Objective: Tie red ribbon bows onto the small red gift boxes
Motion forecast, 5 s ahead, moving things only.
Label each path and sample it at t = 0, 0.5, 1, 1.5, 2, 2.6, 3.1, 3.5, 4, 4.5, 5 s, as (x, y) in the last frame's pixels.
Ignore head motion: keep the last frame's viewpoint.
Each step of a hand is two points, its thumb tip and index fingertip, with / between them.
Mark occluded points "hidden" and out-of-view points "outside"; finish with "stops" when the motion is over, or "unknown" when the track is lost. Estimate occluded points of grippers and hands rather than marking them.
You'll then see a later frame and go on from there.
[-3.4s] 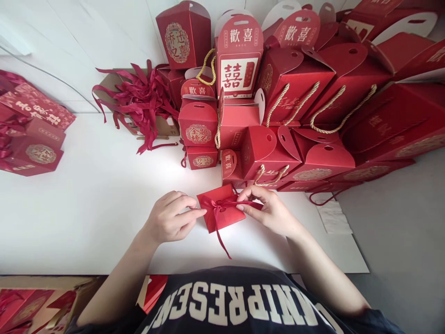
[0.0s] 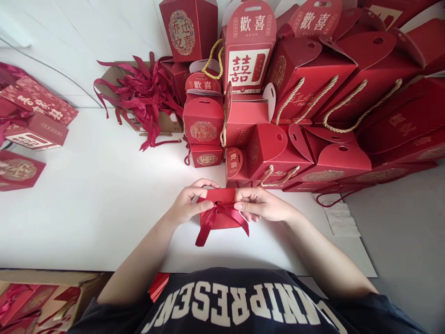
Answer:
left hand: (218, 205)/(209, 210) (223, 211)/(207, 212) (212, 199)/(207, 209) (218, 221)/(220, 211) (213, 220)/(213, 208) (220, 203)/(213, 206) (216, 194)/(210, 203) (204, 199)/(196, 197) (205, 214)/(207, 215) (205, 216)/(193, 230) (197, 237)/(193, 200)
right hand: (234, 205)/(243, 211) (224, 198)/(240, 201) (231, 209)/(235, 208) (230, 208)/(235, 214) (232, 207)/(242, 215) (238, 212)/(245, 225) (239, 228)/(250, 236) (251, 226)/(251, 229) (229, 206)/(237, 214) (227, 205)/(239, 210) (241, 205)/(245, 212)

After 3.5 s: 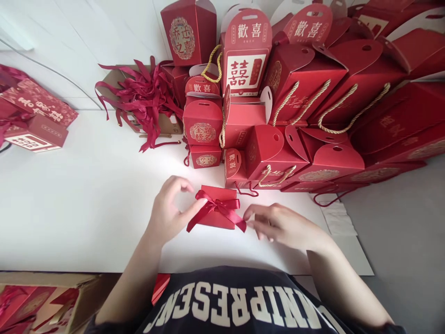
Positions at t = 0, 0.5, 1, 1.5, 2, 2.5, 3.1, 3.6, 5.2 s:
small red gift box: (217, 207) (217, 210) (217, 213) (217, 213) (212, 216) (214, 209) (214, 209) (213, 211) (51, 131)
red ribbon bow: (215, 204) (215, 209) (215, 211) (215, 211) (211, 213) (213, 206) (214, 206) (214, 208) (14, 119)
left hand: (203, 199)/(196, 196) (205, 213)/(207, 214) (205, 215)/(193, 229) (197, 237)/(193, 200) (184, 205)/(193, 201) (192, 208)/(206, 195) (209, 201)/(211, 193) (215, 207)/(217, 190) (97, 131)/(89, 122)
right hand: (250, 225)/(250, 228) (229, 205)/(236, 213) (226, 205)/(239, 210) (240, 204)/(244, 211) (233, 225)/(240, 233) (231, 237)/(240, 248) (239, 213)/(243, 213) (228, 204)/(236, 210) (233, 199)/(237, 209)

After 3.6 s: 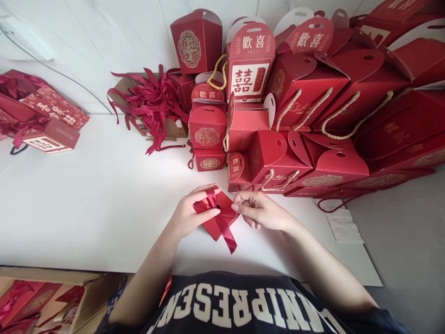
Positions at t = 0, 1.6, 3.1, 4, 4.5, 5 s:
small red gift box: (216, 213) (65, 133) (71, 133) stops
red ribbon bow: (218, 211) (33, 122) (43, 122) stops
red gift box with gold rope handles: (279, 159) (279, 159) (213, 219) (207, 215) stops
long red satin ribbon: hidden hidden hidden (212, 186) (233, 157) (241, 152)
left hand: (218, 209)/(220, 193) (108, 135)/(101, 126) (168, 129)/(167, 129) (211, 178)/(216, 178) (158, 126)/(166, 129) (146, 111)/(152, 99)
right hand: (232, 207)/(239, 213) (236, 202)/(240, 212) (225, 243)/(202, 191) (224, 191)/(211, 157) (300, 165)/(289, 153) (334, 202)/(314, 180)

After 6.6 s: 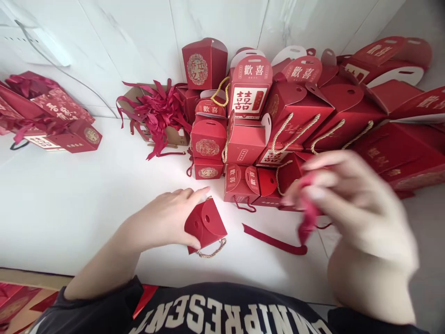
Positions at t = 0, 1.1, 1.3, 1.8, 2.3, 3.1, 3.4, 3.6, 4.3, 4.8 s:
red gift box with gold rope handles: (205, 225) (210, 209) (207, 207) (209, 208) (207, 209) (206, 209) (206, 209) (207, 210) (200, 207) (200, 209)
long red satin ribbon: hidden (234, 223) (239, 222) (245, 227) (233, 213) (218, 203) (199, 195) (203, 198) (209, 197) (193, 194)
left hand: (200, 240)/(213, 196) (223, 206)/(217, 211) (218, 207)/(212, 212) (220, 208)/(219, 214) (205, 197)/(211, 199) (199, 188)/(200, 195) (193, 191)/(193, 189) (207, 223)/(199, 193) (199, 209)/(196, 183) (185, 198)/(194, 181)

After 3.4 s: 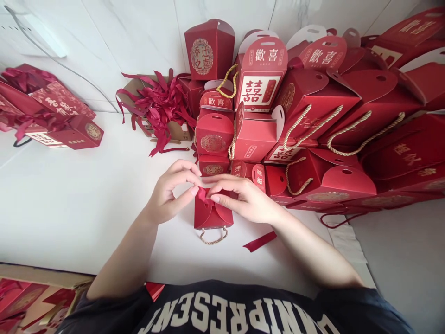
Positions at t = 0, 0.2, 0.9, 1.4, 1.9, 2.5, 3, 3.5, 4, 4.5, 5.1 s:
long red satin ribbon: (205, 195) (209, 198) (216, 197) (199, 193) (195, 197) (199, 198) (200, 197) (199, 196) (197, 196) (187, 192) (221, 204)
left hand: (198, 190)/(199, 188) (213, 223)/(204, 192) (205, 209)/(201, 181) (190, 197)/(199, 179) (188, 200)/(200, 180) (194, 198)/(200, 190) (198, 192)/(193, 202) (194, 204)/(187, 202) (196, 201)/(193, 201) (169, 185)/(166, 190) (194, 191)/(198, 186)
right hand: (215, 197)/(212, 201) (213, 189)/(209, 191) (210, 182)/(209, 183) (207, 196)/(200, 200) (208, 198)/(203, 204) (202, 196)/(194, 201) (200, 200)/(205, 206) (201, 196)/(209, 196) (197, 194)/(202, 193) (200, 191)/(199, 191) (240, 211)/(238, 212)

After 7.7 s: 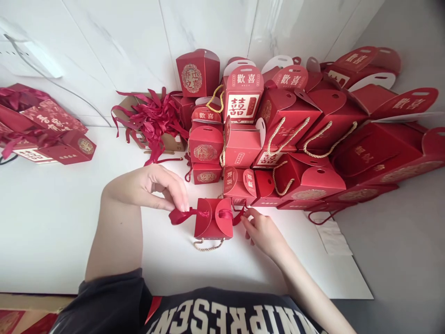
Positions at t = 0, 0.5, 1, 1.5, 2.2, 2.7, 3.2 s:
long red satin ribbon: (214, 214) (210, 215) (208, 210) (208, 214) (218, 185) (216, 185) (220, 195)
left hand: (174, 212)/(183, 211) (183, 200)/(188, 197) (183, 177)/(181, 183) (188, 179)/(191, 179) (223, 183)/(213, 192) (218, 171)/(218, 179) (224, 185)/(228, 190)

